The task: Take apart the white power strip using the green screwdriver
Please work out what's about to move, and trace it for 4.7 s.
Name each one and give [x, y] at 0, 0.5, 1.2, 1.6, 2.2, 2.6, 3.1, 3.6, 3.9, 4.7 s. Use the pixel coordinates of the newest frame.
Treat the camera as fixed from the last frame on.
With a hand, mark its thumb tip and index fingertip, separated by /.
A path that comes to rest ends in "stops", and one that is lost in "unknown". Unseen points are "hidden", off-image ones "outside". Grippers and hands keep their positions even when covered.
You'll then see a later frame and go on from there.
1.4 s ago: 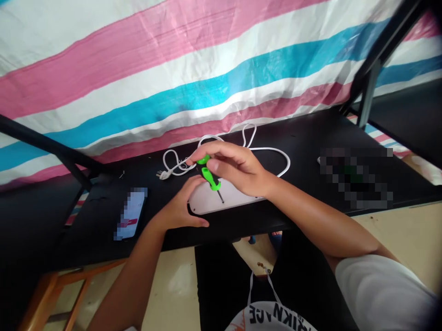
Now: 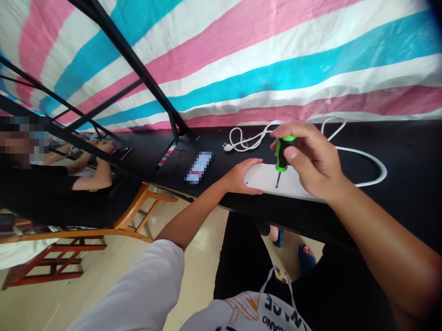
green and black screwdriver: [282, 160] [283, 161] [286, 158] [285, 156] [314, 150] [319, 146] [326, 140] [317, 139] [304, 138] [306, 138]
white power strip: [293, 182] [293, 183] [293, 182] [292, 182] [294, 183] [296, 182] [343, 179] [341, 177] [341, 176] [343, 179]
left hand: [261, 196]/[264, 160] [262, 196]/[264, 160] [262, 196]/[265, 161] [262, 195]/[264, 161] [262, 195]/[264, 161] [265, 195]/[267, 161] [304, 203]/[303, 152] [301, 200]/[303, 154] [301, 198]/[303, 154] [299, 200]/[304, 159]
right hand: [281, 155]/[272, 136] [282, 158]/[275, 140] [287, 145]/[284, 121] [302, 131]/[289, 129] [340, 104]/[305, 136] [374, 97]/[324, 136] [405, 76]/[336, 128] [367, 88]/[322, 125] [328, 104]/[304, 120] [327, 104]/[305, 122]

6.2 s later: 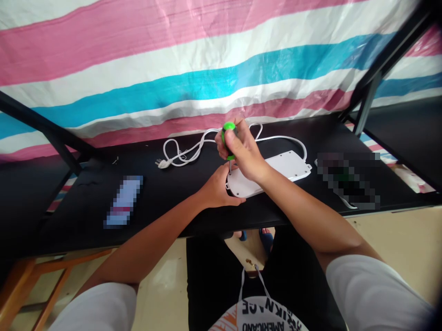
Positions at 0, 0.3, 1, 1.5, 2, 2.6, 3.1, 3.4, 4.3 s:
green and black screwdriver: [230, 148] [230, 145] [227, 148] [227, 146] [222, 145] [228, 143] [238, 135] [241, 130] [232, 139]
white power strip: [268, 174] [268, 173] [266, 173] [265, 174] [263, 174] [264, 172] [272, 168] [271, 165] [261, 180]
left hand: [245, 201]/[239, 164] [244, 201]/[238, 161] [240, 199]/[237, 161] [238, 197]/[235, 161] [239, 198]/[236, 160] [240, 195]/[238, 160] [247, 184]/[246, 150] [248, 182]/[249, 148] [236, 195]/[246, 159]
right hand: [226, 126]/[227, 129] [238, 113]/[221, 128] [220, 130]/[225, 132] [229, 121]/[221, 129] [223, 129]/[214, 123] [230, 127]/[222, 124] [239, 125]/[227, 111] [239, 123]/[227, 108] [238, 118]/[236, 118]

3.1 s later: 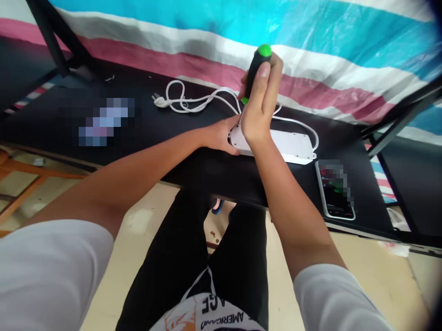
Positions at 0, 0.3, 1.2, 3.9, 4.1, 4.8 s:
white power strip: [271, 144] [271, 141] [254, 150] [264, 149] stops
left hand: [239, 156]/[252, 122] [241, 155]/[256, 121] [222, 162]/[249, 130] unknown
right hand: [258, 62]/[252, 50] [260, 62]/[253, 50] [261, 50]/[259, 59] [264, 57]/[252, 57] [264, 60]/[254, 57] [264, 54]/[253, 57]

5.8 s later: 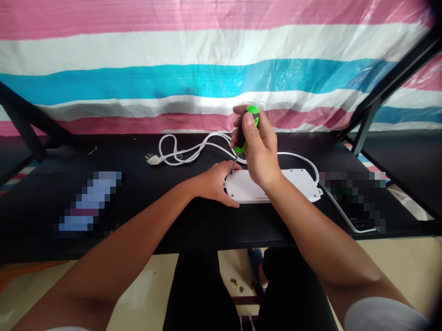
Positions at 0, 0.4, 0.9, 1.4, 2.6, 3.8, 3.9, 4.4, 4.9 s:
green and black screwdriver: [242, 140] [234, 143] [240, 140] [236, 139] [244, 140] [244, 150] [241, 151] [238, 160] [242, 161]
left hand: [238, 207]/[239, 173] [238, 207]/[241, 172] [238, 207]/[241, 171] [237, 207]/[242, 171] [238, 206]/[242, 171] [238, 206]/[244, 166] [237, 206]/[244, 168] [237, 204]/[243, 174] [237, 204]/[241, 166]
right hand: [243, 112]/[236, 113] [249, 113]/[231, 122] [249, 111]/[243, 116] [247, 112]/[238, 119] [263, 109]/[241, 122] [277, 91]/[238, 135] [270, 95]/[234, 141] [252, 103]/[223, 141] [246, 109]/[227, 145]

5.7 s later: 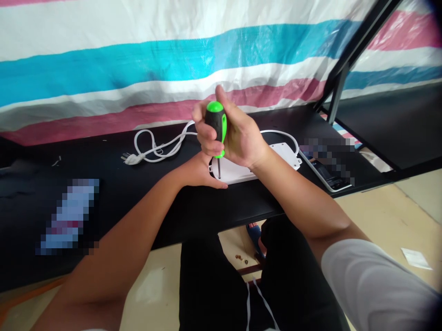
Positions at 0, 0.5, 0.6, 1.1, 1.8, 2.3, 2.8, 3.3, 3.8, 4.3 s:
right hand: [217, 72]/[198, 119] [212, 68]/[198, 119] [217, 65]/[201, 120] [220, 64]/[205, 123] [212, 74]/[206, 119] [209, 78]/[203, 123] [211, 79]/[204, 124] [216, 71]/[195, 120] stops

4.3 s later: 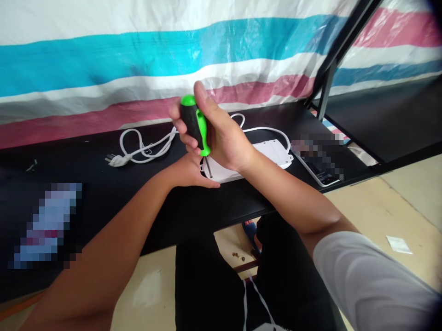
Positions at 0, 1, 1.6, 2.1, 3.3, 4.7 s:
right hand: [198, 62]/[177, 116] [193, 71]/[181, 126] [202, 63]/[178, 124] [210, 60]/[183, 118] [203, 65]/[185, 122] [191, 57]/[186, 108]

